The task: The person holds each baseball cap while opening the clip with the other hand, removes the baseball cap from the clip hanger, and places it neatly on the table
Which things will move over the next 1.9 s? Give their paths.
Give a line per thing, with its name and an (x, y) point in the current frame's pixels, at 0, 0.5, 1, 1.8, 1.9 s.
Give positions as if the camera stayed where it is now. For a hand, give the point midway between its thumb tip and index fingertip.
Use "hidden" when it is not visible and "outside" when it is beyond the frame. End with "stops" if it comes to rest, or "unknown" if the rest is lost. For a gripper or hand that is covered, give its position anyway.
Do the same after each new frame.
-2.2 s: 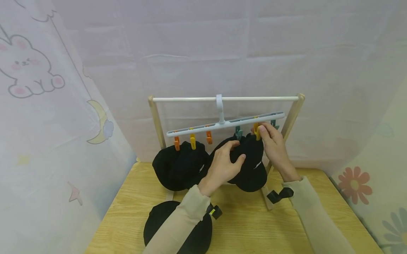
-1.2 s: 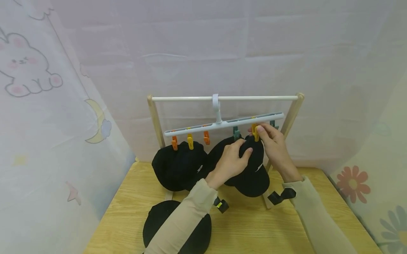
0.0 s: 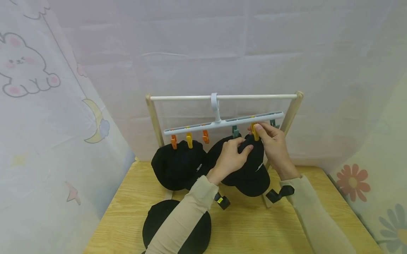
black baseball cap with white logo: (251, 165) (250, 166) (250, 167) (249, 171) (249, 173)

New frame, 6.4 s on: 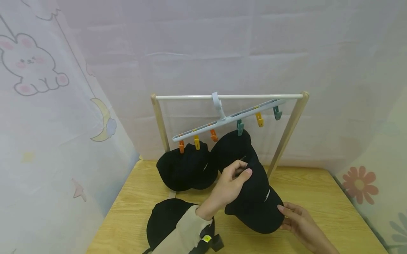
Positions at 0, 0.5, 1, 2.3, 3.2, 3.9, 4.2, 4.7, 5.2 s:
black baseball cap with white logo: (256, 198) (255, 206) (251, 207) (232, 208) (217, 208) (207, 212) (203, 214) (196, 216) (192, 217)
left hand: (256, 170) (250, 180) (244, 186) (221, 186) (202, 189) (192, 193) (188, 195) (180, 197) (175, 199)
right hand: (284, 211) (283, 214) (279, 213) (259, 211) (247, 211) (238, 213) (233, 213) (226, 214) (222, 216)

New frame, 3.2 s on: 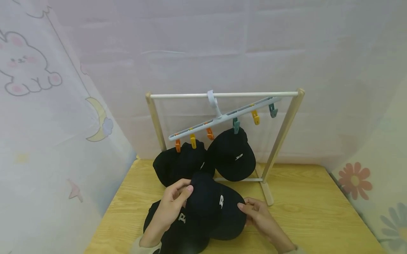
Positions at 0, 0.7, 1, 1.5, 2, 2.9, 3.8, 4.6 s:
black baseball cap with white logo: (214, 207) (204, 211) (200, 212) (193, 214) (189, 215) (185, 219) stops
left hand: (198, 188) (189, 191) (185, 194) (177, 196) (172, 198) (167, 202) (169, 208) (169, 210)
right hand: (244, 209) (234, 211) (230, 211) (223, 212) (219, 214) (214, 216) (214, 219) (216, 219)

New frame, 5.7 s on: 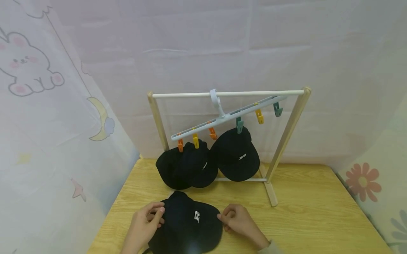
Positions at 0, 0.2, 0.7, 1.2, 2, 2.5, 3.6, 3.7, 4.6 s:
left hand: (168, 209) (168, 207) (168, 205) (183, 191) (204, 178) (207, 172) (214, 159) (214, 158) (219, 152)
right hand: (223, 219) (223, 221) (222, 223) (223, 222) (235, 194) (244, 182) (253, 153) (253, 151) (253, 136)

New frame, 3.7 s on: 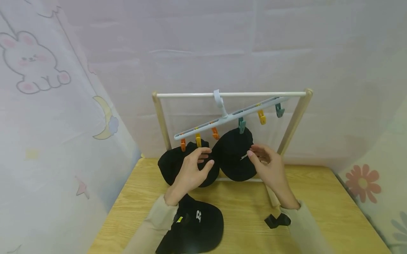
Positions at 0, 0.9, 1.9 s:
left hand: (216, 157) (221, 152) (226, 146)
right hand: (255, 151) (255, 136) (248, 121)

